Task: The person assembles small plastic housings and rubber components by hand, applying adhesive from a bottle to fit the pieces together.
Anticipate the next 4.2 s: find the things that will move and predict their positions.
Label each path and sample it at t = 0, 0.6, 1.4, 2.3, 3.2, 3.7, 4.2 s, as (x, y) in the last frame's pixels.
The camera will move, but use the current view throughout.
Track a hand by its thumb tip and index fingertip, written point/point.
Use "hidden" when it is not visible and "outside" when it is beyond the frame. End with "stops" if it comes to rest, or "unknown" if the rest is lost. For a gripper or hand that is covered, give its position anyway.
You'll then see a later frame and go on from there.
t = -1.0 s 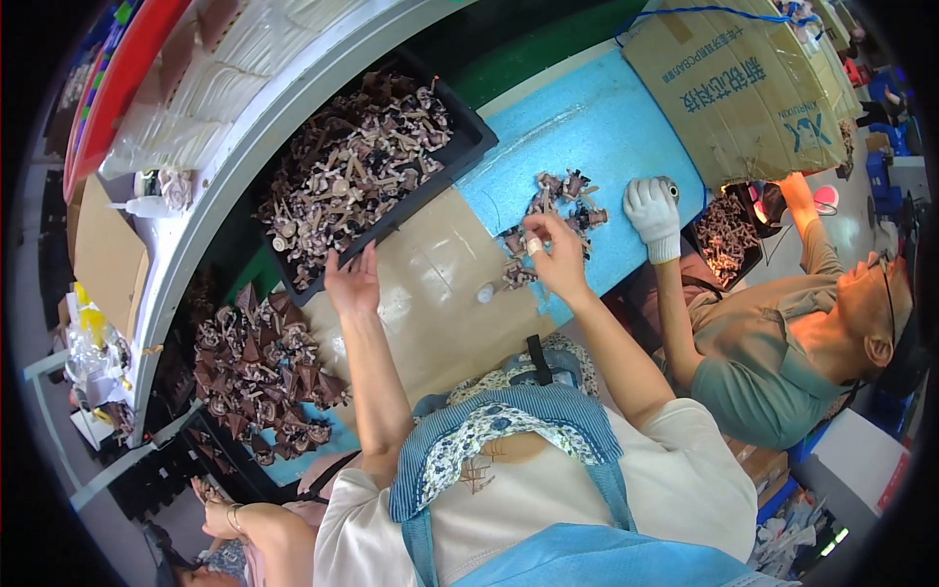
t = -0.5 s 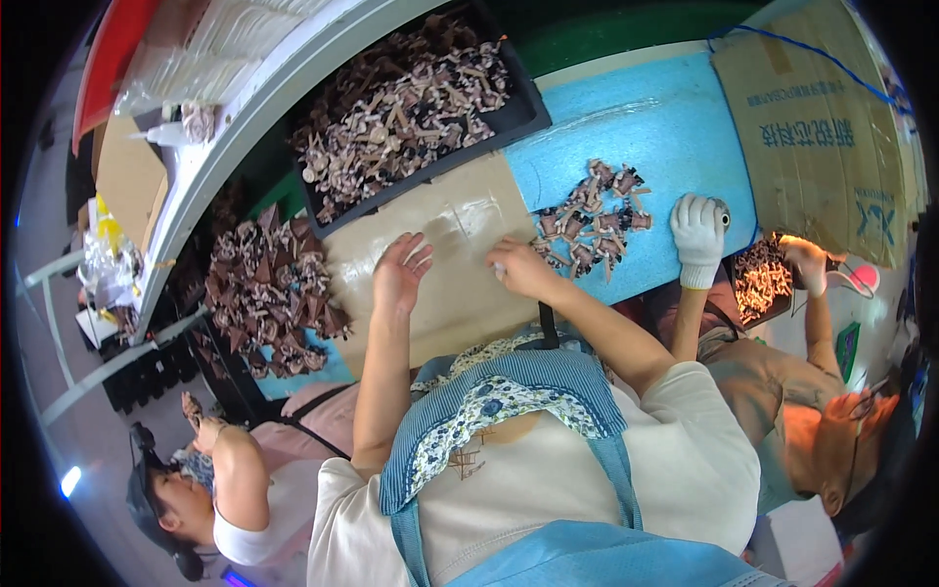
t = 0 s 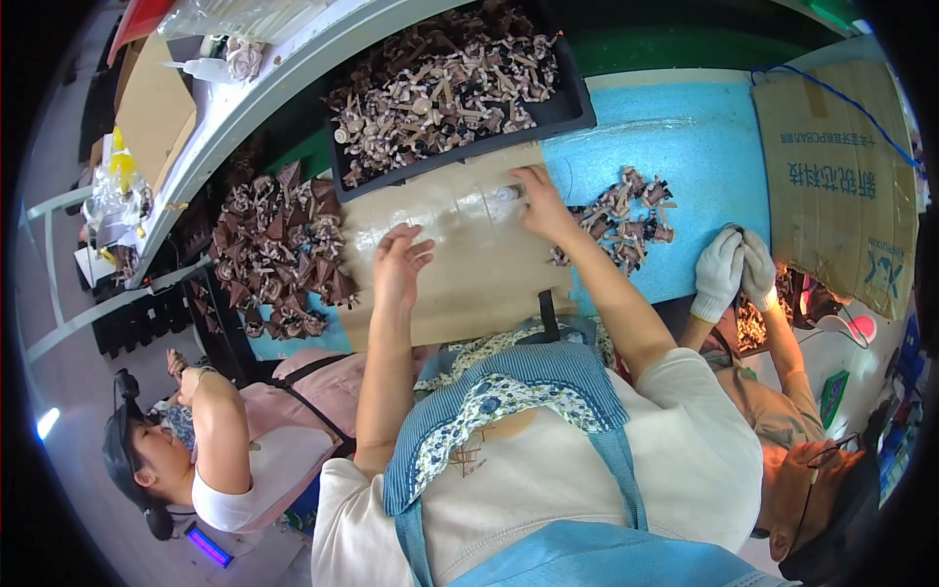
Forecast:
black plastic tray of figurine parts: (455, 95) (453, 95) (484, 234) (510, 326) (485, 337) (483, 330) (535, 247)
small white glue bottle: (506, 195) (456, 325) stops
left hand: (406, 232)/(406, 228) (337, 151)/(339, 157) (334, 262)/(348, 260) (341, 296)/(356, 293) (355, 352)/(363, 339) (349, 328)/(357, 307) (414, 253)/(414, 239)
right hand: (527, 202)/(517, 184) (559, 73)/(569, 66) (652, 226)/(659, 206) (621, 374)/(632, 366) (639, 329)/(650, 314) (646, 322)/(659, 305) (664, 265)/(676, 256)

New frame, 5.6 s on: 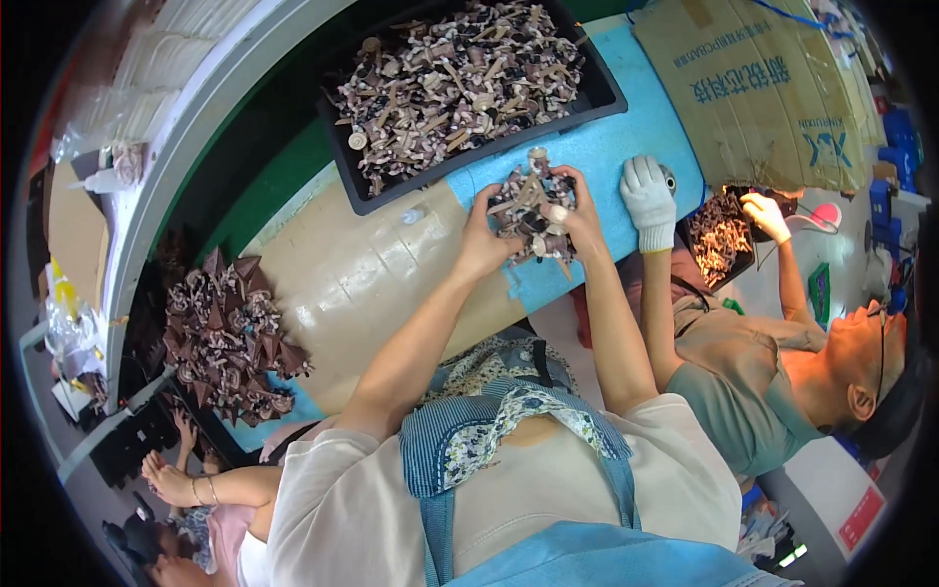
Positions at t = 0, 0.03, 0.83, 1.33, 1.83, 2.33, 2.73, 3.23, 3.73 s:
small white glue bottle: (412, 216) (412, 216) (412, 216) (412, 216) (412, 216) (421, 217) (354, 232) (128, 180) (118, 201)
left hand: (526, 243)/(496, 190) (525, 243)/(495, 189) (396, 161)/(344, 121) (440, 129)/(427, 80) (382, 119)/(371, 82) (429, 228)/(407, 206) (365, 241)/(348, 230) (144, 185)/(128, 193) (130, 189)/(113, 209)
right hand: (537, 211)/(545, 174) (540, 211)/(550, 172) (507, 156)/(523, 124) (568, 245)/(570, 210) (412, 117)/(424, 72) (407, 147)/(399, 109) (401, 159)/(397, 121) (412, 173)/(414, 128) (331, 166)/(326, 134)

